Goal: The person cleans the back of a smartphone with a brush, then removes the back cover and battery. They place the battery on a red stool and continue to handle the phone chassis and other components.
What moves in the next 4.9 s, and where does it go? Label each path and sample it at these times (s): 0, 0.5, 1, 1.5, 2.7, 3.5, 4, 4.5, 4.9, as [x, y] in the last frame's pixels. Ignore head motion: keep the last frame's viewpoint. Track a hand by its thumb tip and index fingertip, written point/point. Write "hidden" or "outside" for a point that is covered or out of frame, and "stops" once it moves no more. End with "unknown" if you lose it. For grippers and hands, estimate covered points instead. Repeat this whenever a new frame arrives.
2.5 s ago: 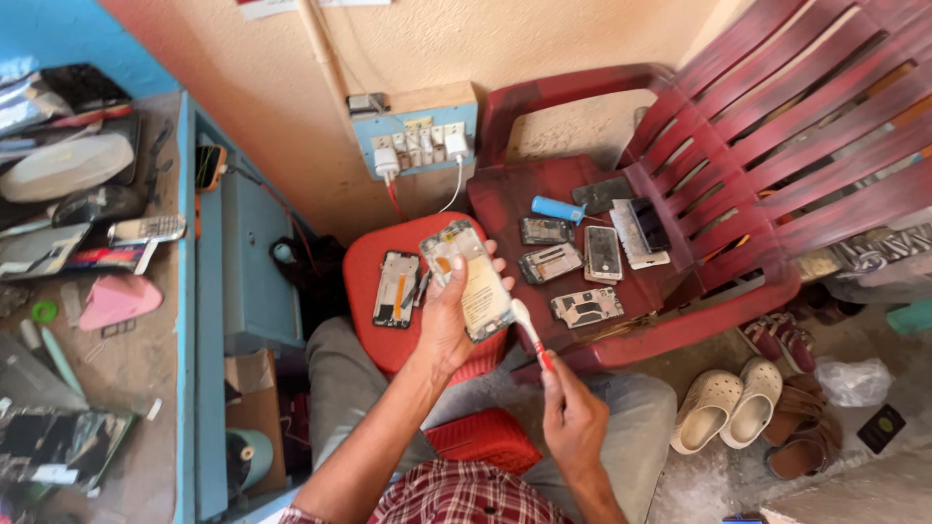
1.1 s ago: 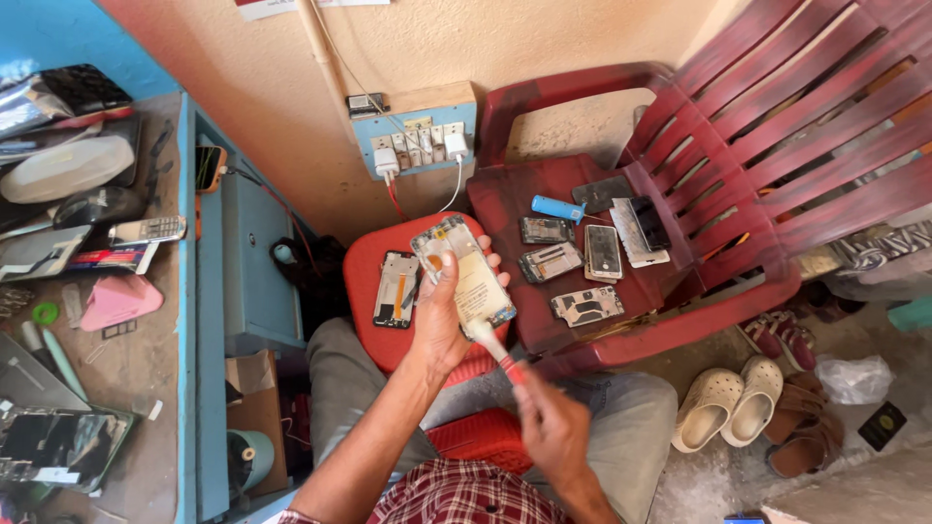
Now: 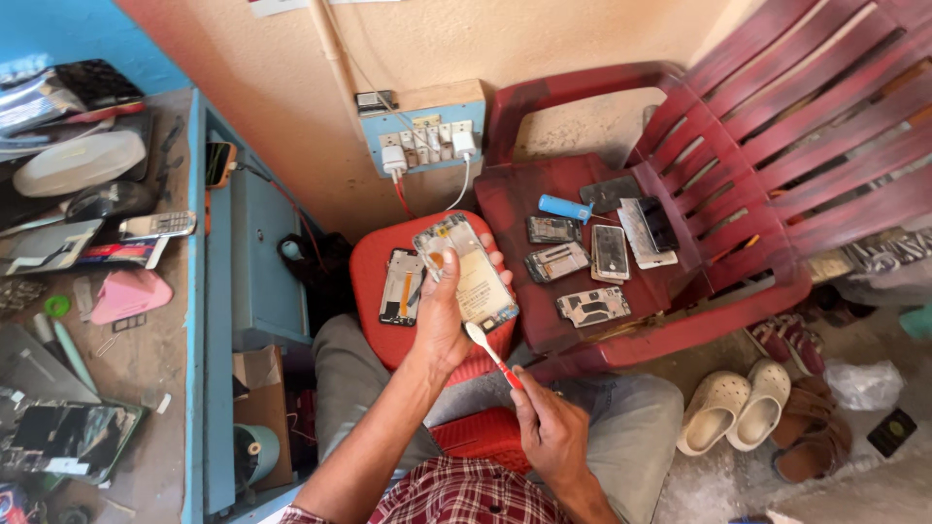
smartphone with pale battery and black screen: [467, 274] [462, 274] [464, 274] [471, 276] [459, 275] [386, 308] [422, 308] [507, 329] [551, 363]
red and white toothbrush: [501, 364] [517, 348] [548, 338] [498, 313] [516, 345] [498, 284] [488, 259] [476, 262] [476, 262]
left hand: [448, 251]/[482, 237] [442, 252]/[474, 238] [446, 252]/[468, 235] [467, 271]/[485, 247] [427, 257]/[464, 236] [388, 298]/[403, 279] [425, 302]/[432, 289] [464, 314]/[462, 303] [448, 311]/[435, 316]
right hand: [519, 386]/[524, 365] [531, 380]/[534, 357] [548, 365]/[546, 355] [498, 327]/[501, 328] [529, 372]/[516, 392] [509, 303]/[510, 293] [503, 291]/[510, 272] [519, 340]/[513, 329] [564, 375]/[556, 365]

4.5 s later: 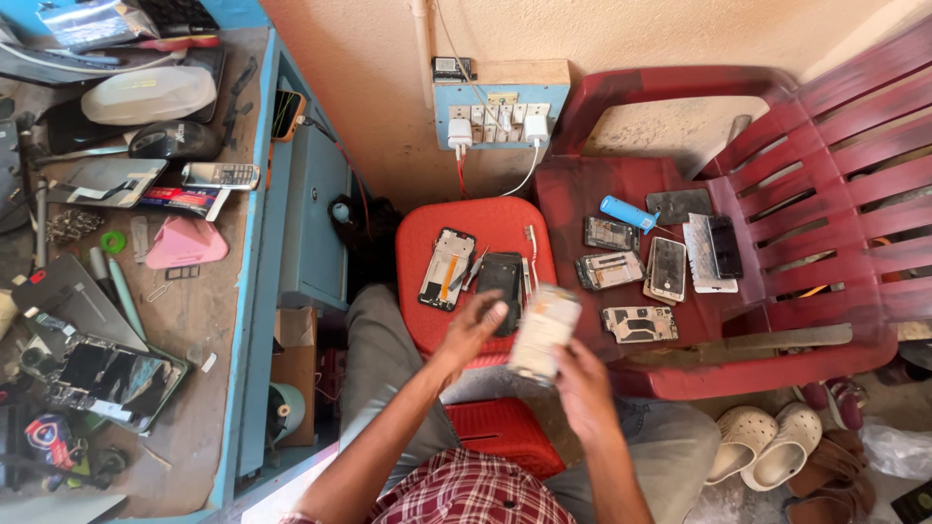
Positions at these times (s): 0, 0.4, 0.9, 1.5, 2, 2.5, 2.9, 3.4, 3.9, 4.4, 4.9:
smartphone with pale battery and black screen: [543, 335] [584, 375] [535, 340] [554, 353] [536, 358] [527, 382] [533, 384] [517, 363] [518, 376] [525, 369] [541, 380]
dark phone back cover: [498, 285] [493, 296] [515, 320] [547, 357] [540, 369] [533, 397] [542, 402] [530, 380] [535, 393] [540, 381] [555, 393]
left hand: [500, 313]/[497, 299] [478, 302]/[462, 304] [494, 329]/[484, 329] [522, 348]/[512, 316] [518, 342]/[525, 317] [520, 348]/[525, 322] [520, 354]/[527, 344] [485, 337]/[491, 322] [482, 333]/[492, 327] [492, 330]/[506, 328] [507, 354]/[519, 345]
right hand: [556, 349]/[549, 336] [597, 390]/[588, 378] [541, 352]/[537, 343] [553, 365]/[543, 340] [549, 368]/[532, 353] [544, 368]/[540, 354] [554, 378]/[546, 360] [535, 398]/[525, 383] [539, 419]/[539, 388] [554, 402]/[540, 390] [576, 397]/[559, 384]

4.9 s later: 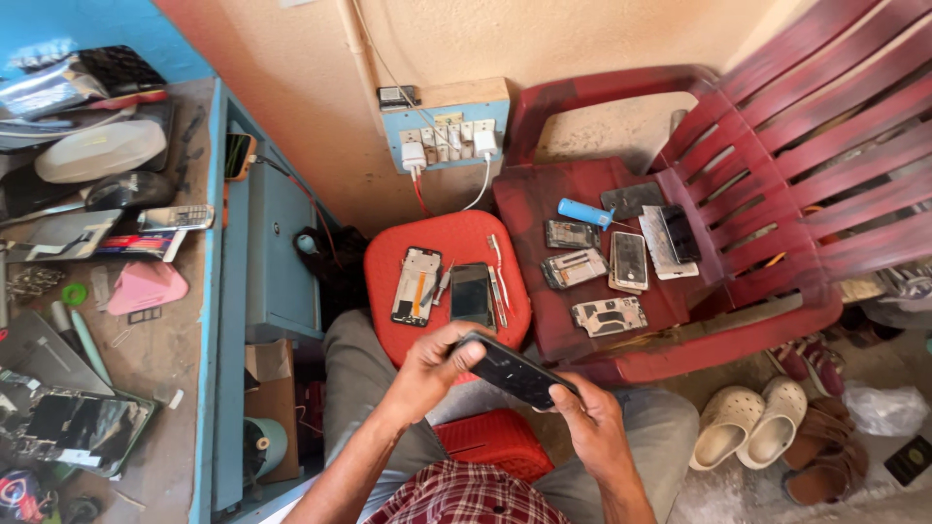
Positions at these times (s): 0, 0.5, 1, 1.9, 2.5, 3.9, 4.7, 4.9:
smartphone with pale battery and black screen: [515, 373] [517, 362] [510, 368] [446, 343] [457, 321] stops
red and white toothbrush: [499, 269] [499, 269] [499, 269] [515, 271] [543, 314] [495, 356] [515, 387] [508, 378]
left hand: [479, 350]/[491, 340] [454, 396]/[470, 315] [464, 364]/[474, 326] [395, 298]/[463, 293] [407, 287]/[475, 285] [395, 280]/[476, 273] [389, 278]/[472, 272] [393, 279]/[480, 277]
right hand: [551, 386]/[536, 377] [562, 382]/[562, 340] [557, 379]/[556, 344] [522, 302]/[531, 301] [544, 354]/[546, 324] [519, 401]/[517, 369] [538, 422]/[538, 388] [528, 435]/[528, 401]

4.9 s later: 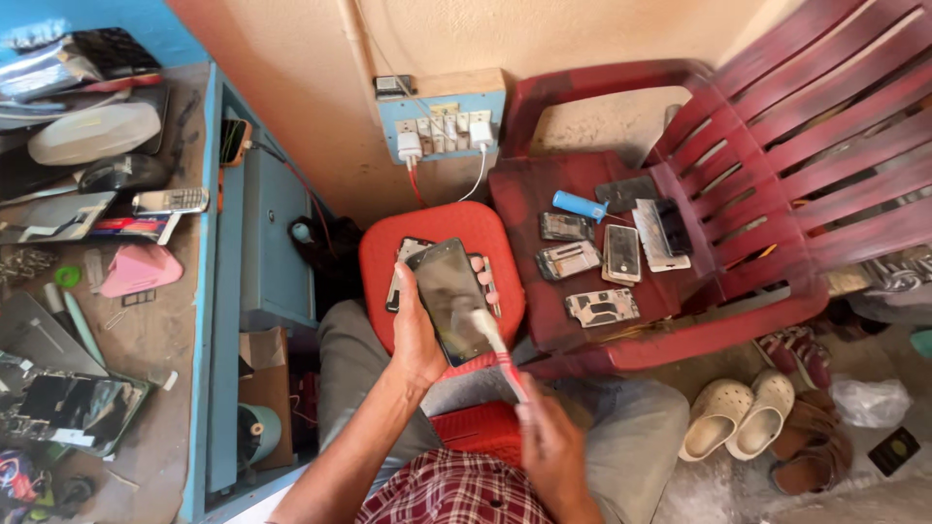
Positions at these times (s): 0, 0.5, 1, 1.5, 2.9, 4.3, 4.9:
smartphone with pale battery and black screen: [454, 301] [461, 302] [465, 310] [432, 286] [435, 304] [735, 227] [684, 231]
red and white toothbrush: [504, 361] [472, 359] [498, 301] [489, 353] [508, 267] stops
left hand: [393, 262]/[478, 262] [401, 267]/[480, 263] [413, 283]/[474, 266] [362, 259]/[441, 237] [426, 276]/[453, 260] [445, 356]/[448, 346] [483, 322]/[462, 305]
right hand: [522, 418]/[523, 385] [512, 398]/[511, 358] [516, 356]/[524, 321] [508, 399]/[506, 366] [512, 294]/[523, 291] [752, 221]/[747, 225] [666, 231]/[657, 218]

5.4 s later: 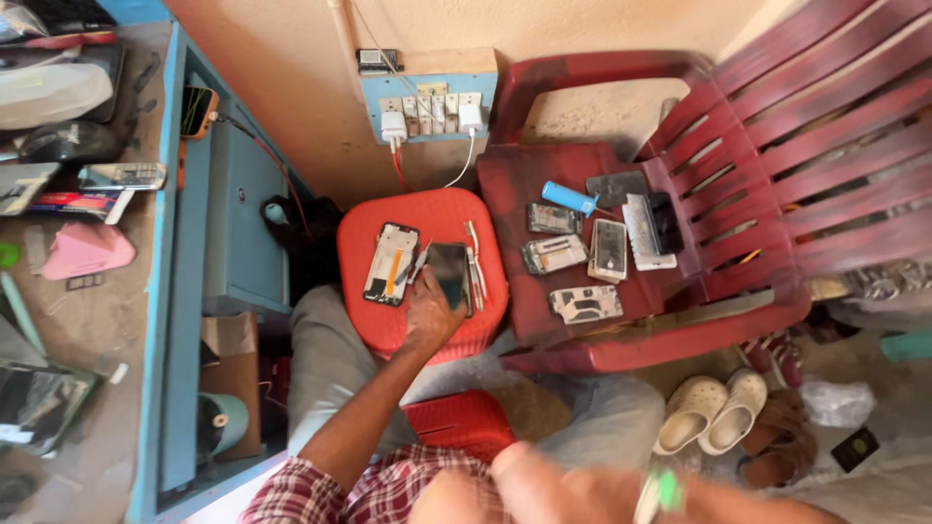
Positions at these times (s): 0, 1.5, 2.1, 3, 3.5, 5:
phone chassis with screen and two orange ribbon cables: [446, 277] [473, 387] [465, 393] [476, 382] [486, 378] [504, 377]
left hand: [470, 305]/[423, 264] [434, 405]/[451, 384] [433, 404]/[448, 360] [437, 388]/[456, 359] [451, 439]/[447, 409] [350, 348]/[358, 352]
right hand: [652, 513]/[620, 446] [502, 448]/[496, 425] [465, 469]/[460, 442] [477, 442]/[470, 423] [485, 435]/[479, 415] [501, 438]/[495, 416]

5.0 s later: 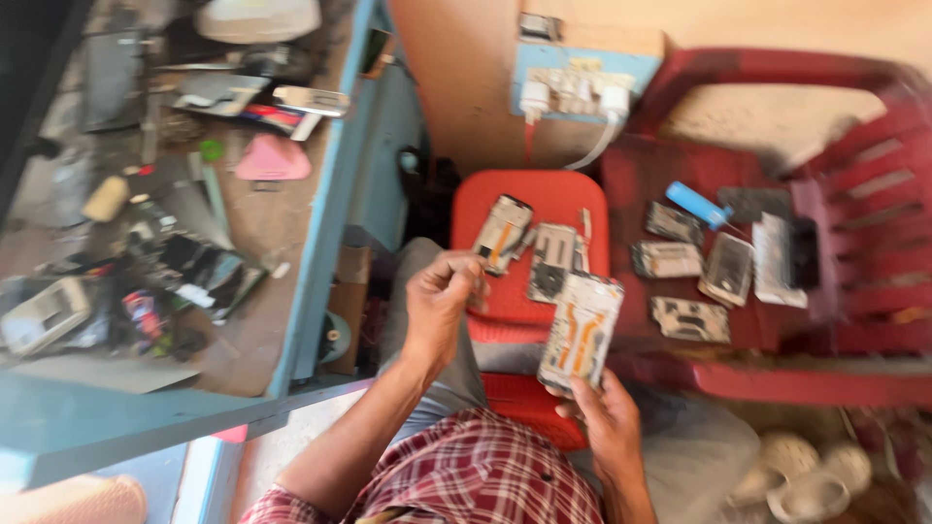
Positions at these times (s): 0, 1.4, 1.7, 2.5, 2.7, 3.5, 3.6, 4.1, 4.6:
phone chassis with screen and two orange ribbon cables: [581, 333] [566, 330] [560, 322] [562, 327] [563, 346] [569, 338] stops
left hand: [472, 263]/[479, 268] [546, 333]/[560, 321] [540, 329]/[553, 321] [547, 341]/[563, 313] [550, 341]/[567, 292] [581, 316]/[567, 262] [578, 308]/[570, 264] [574, 309]/[569, 266] [567, 306]/[568, 263]
right hand: [580, 382]/[574, 364] [568, 381]/[560, 362] [578, 373]/[563, 354] [585, 377]/[562, 364] [579, 385]/[551, 371] [584, 391]/[548, 360] [582, 391]/[549, 358] stops

